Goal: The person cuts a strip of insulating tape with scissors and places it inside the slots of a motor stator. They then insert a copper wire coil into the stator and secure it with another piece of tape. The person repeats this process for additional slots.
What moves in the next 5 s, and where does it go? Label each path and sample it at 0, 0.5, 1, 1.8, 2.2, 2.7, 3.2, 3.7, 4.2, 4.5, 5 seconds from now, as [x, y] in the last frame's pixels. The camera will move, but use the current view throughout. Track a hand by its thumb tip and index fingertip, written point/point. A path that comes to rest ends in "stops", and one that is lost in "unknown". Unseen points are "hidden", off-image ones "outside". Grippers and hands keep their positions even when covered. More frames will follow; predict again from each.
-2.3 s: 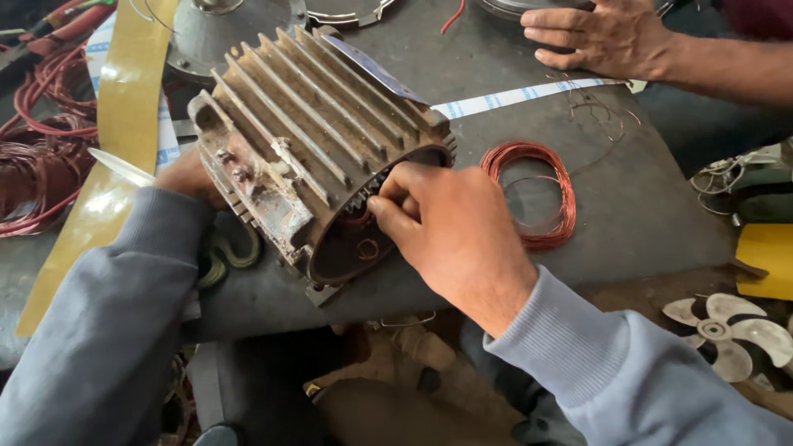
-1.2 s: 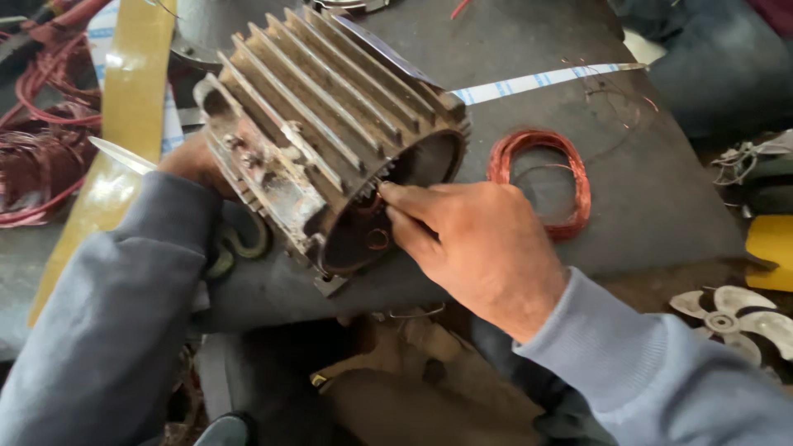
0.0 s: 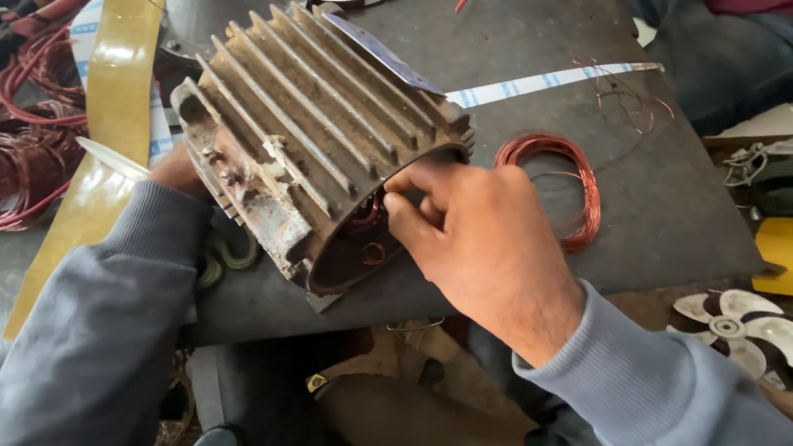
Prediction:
finned metal motor stator housing: [320, 146] [317, 150] [327, 159] [282, 228] [332, 164] [292, 155] [346, 153] [365, 156] [370, 151] [369, 147] [367, 155]
left hand: [258, 162]/[265, 122] [252, 154]/[265, 121] [192, 93]/[227, 104] [333, 317]/[215, 262] [536, 316]/[391, 247] [357, 329]/[341, 264] [332, 308]/[342, 255] [327, 302]/[349, 243] [332, 283]/[350, 232] [343, 278]/[345, 224] [314, 295]/[241, 239]
right hand: [393, 205]/[394, 191] [390, 231]/[378, 203] [428, 196]/[420, 165] [339, 213]/[390, 69] outside [383, 152]/[391, 124] [367, 285]/[376, 247] [362, 277]/[387, 250] [366, 255]/[387, 248] [368, 247]/[388, 253] [458, 282]/[495, 274]

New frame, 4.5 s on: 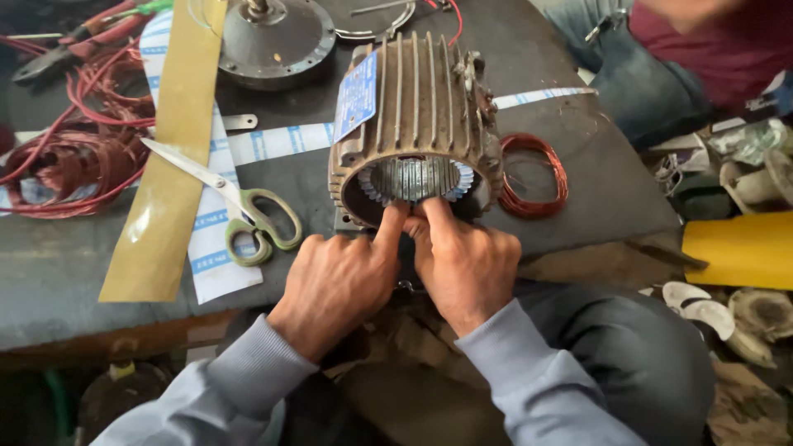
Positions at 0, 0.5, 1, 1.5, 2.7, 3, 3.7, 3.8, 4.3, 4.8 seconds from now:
left hand: [387, 243]/[391, 198] [374, 248]/[322, 200] [413, 221]/[348, 177] [408, 220]/[344, 173] [408, 223]/[335, 175] [406, 228]/[330, 177] [389, 244]/[379, 213] [390, 245]/[378, 212] [377, 242]/[362, 209] [404, 245]/[371, 203]
right hand: [412, 214]/[429, 218] [486, 235]/[514, 226] [435, 212]/[494, 172] [427, 208]/[480, 175] [426, 211]/[475, 182] [441, 217]/[499, 181] [422, 233]/[436, 234] [426, 235]/[437, 231] [429, 241]/[437, 231] [527, 69]/[503, 70]

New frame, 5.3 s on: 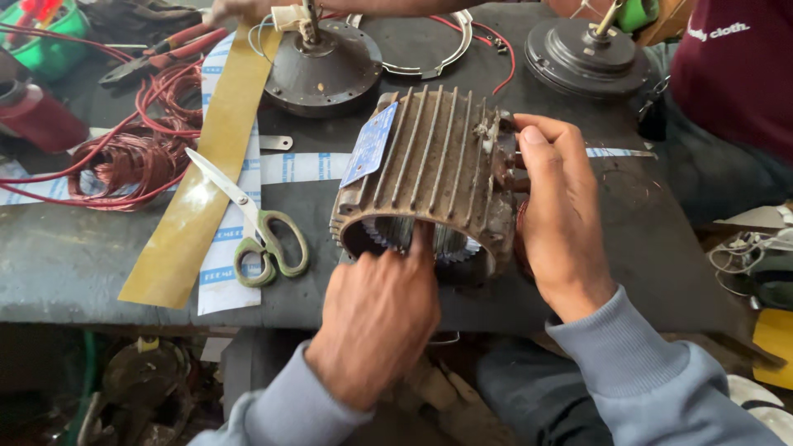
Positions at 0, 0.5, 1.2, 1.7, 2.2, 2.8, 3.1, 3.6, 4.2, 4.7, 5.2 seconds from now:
finned metal motor stator housing: [428, 186] [420, 184] [420, 193] [368, 189] [373, 178] [374, 178] [379, 181] [372, 178] [363, 182] [370, 177] [357, 196]
left hand: [414, 278]/[405, 226] [417, 253]/[402, 264] [425, 251]/[327, 216] [341, 77]/[399, 74] [308, 260]/[297, 233] [378, 305]/[352, 232] [371, 309]/[354, 227] [375, 307]/[352, 227] [375, 310]/[347, 225] [361, 293]/[353, 222] [344, 344]/[313, 282]
right hand: [534, 134]/[509, 125] [533, 148]/[513, 129] [527, 132]/[475, 150] [673, 106]/[632, 109] [414, 245]/[412, 227] [379, 248]/[390, 232] [377, 246]/[385, 230] [380, 241]/[390, 228] [375, 245]/[388, 228] [390, 234]/[400, 228] [415, 267]/[429, 249]

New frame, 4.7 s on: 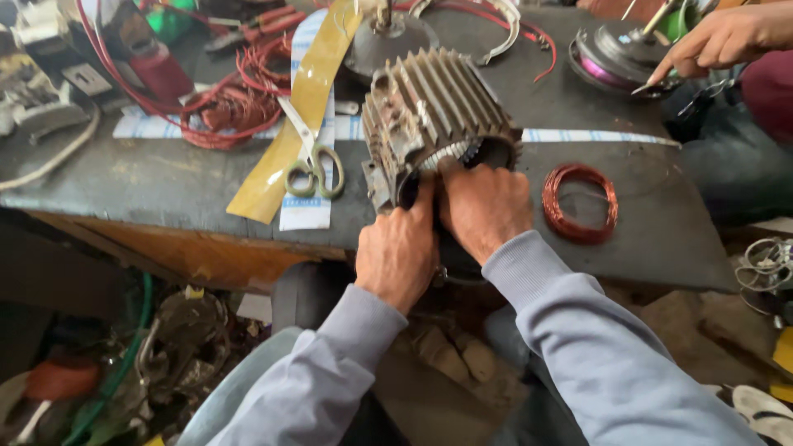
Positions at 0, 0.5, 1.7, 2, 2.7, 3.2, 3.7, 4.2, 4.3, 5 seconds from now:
finned metal motor stator housing: [440, 134] [437, 137] [444, 121] [441, 117] [444, 127] stops
copper wire coil: [580, 203] [580, 203] [580, 203] [580, 203] [580, 203] [576, 200] [604, 176] [552, 174] [543, 182] [515, 225]
left hand: [421, 226]/[421, 169] [413, 249]/[394, 201] [436, 179]/[376, 138] [433, 174]/[372, 138] [421, 235]/[366, 210] [539, 317]/[540, 288] [560, 261]/[556, 226] [572, 223]/[544, 201] [555, 224]/[534, 213] [482, 217]/[483, 206]
right hand: [449, 182]/[456, 180] [475, 195]/[486, 185] [449, 175]/[454, 162] [449, 172]/[461, 158] [566, 177]/[575, 152] [599, 200]/[615, 191] [628, 152]/[626, 134] [580, 185]/[568, 158] [569, 186]/[570, 149] [540, 205]/[535, 194]

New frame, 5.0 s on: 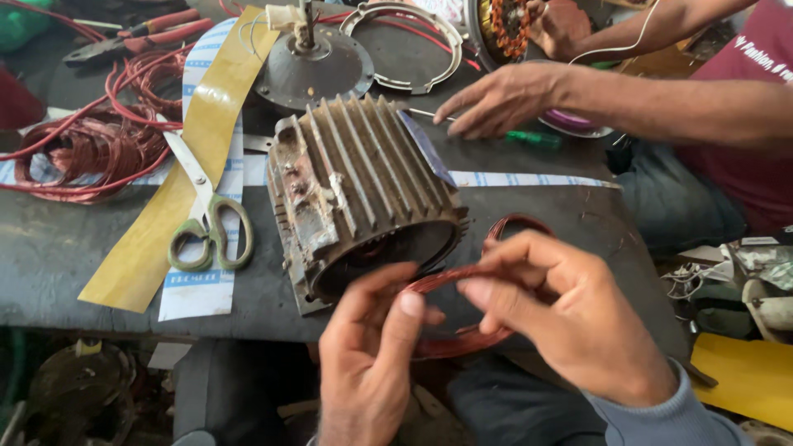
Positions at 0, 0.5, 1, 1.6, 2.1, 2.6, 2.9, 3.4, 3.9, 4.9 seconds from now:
copper wire coil: [461, 310] [437, 285] [408, 303] [417, 316] [416, 318] [435, 333] [424, 319] [426, 303] stops
left hand: [420, 308]/[422, 288] [433, 338]/[418, 284] [368, 298]/[377, 322] [383, 301]/[402, 319] [362, 317]/[387, 327] [421, 278]/[431, 326] [375, 262]/[391, 313] [357, 264]/[389, 308] [439, 281]/[466, 274] [383, 356]/[398, 304]
right hand: [489, 290]/[482, 273] [490, 230]/[472, 227] [438, 251]/[411, 270] [423, 281]/[411, 271] [461, 280]/[436, 283] [449, 306]/[446, 285] [454, 296]/[446, 295] [425, 386]/[443, 325] [447, 369]/[469, 338] [458, 358]/[484, 329]

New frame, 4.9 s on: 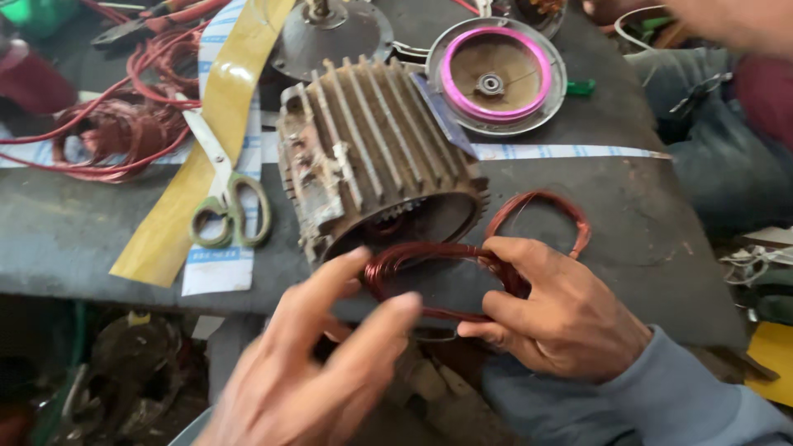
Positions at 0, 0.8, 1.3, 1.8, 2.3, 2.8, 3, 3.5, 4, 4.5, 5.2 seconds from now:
copper wire coil: [440, 282] [420, 302] [397, 306] [418, 295] [416, 310] [411, 329] [407, 320] [412, 307] [410, 325] [411, 325] [417, 329]
left hand: [385, 334]/[402, 280] [377, 364]/[342, 337] [357, 367]/[347, 333] [369, 359]/[357, 328] [401, 370]/[366, 341] [392, 395]/[355, 360] [367, 384]/[348, 345] [378, 378]/[354, 340] [390, 383]/[367, 354] [349, 387]/[339, 344] [387, 388]/[374, 342]
right hand: [471, 338]/[500, 309] [462, 351]/[493, 311] [417, 357]/[424, 308] [456, 327]/[459, 296] [414, 355]/[405, 323] [437, 365]/[420, 348] [467, 356]/[450, 341] [435, 353]/[422, 321] [437, 346]/[441, 326] [450, 370]/[468, 331] [420, 379]/[423, 338]

